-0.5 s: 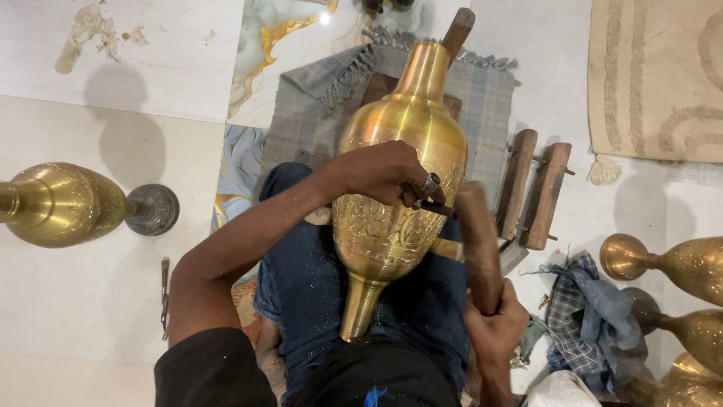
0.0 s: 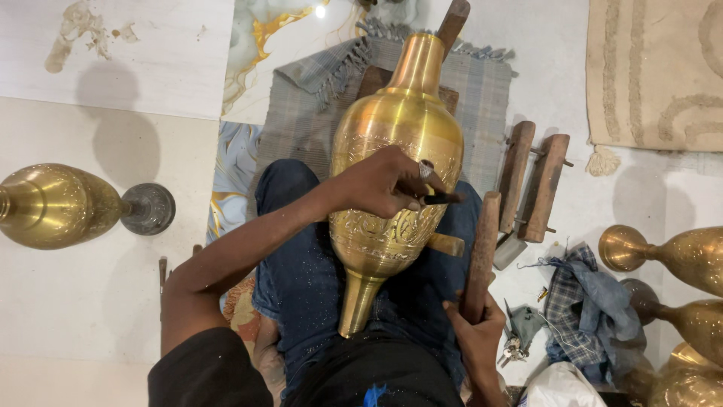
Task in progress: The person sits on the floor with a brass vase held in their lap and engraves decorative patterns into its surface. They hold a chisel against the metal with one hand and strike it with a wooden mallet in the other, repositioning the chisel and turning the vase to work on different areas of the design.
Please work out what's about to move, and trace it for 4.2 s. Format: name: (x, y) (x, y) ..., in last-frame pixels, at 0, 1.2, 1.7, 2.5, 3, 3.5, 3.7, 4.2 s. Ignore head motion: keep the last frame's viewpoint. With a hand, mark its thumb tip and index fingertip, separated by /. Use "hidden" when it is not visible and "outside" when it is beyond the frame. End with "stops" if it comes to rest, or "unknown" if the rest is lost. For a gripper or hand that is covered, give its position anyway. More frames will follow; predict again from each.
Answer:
wooden mallet stick: (481, 260) (522, 270) (560, 306) (466, 256) (462, 253) (463, 258) (466, 264) (502, 299)
small dark metal chisel: (441, 199) (438, 213) (437, 213) (239, 216) (265, 168) hidden hidden hidden
left hand: (417, 206)/(439, 193) (403, 205)/(432, 207) (406, 206)/(442, 208) (256, 216)/(240, 212) (263, 156)/(276, 150) (355, 99)/(378, 107) (361, 105)/(379, 110) (356, 106)/(384, 112)
right hand: (447, 304)/(459, 295) (469, 291)/(478, 289) (480, 292)/(496, 293) (440, 271)/(439, 272) (432, 269)/(433, 267) (432, 267)/(436, 265) (437, 272)/(434, 264) (473, 317)/(479, 318)

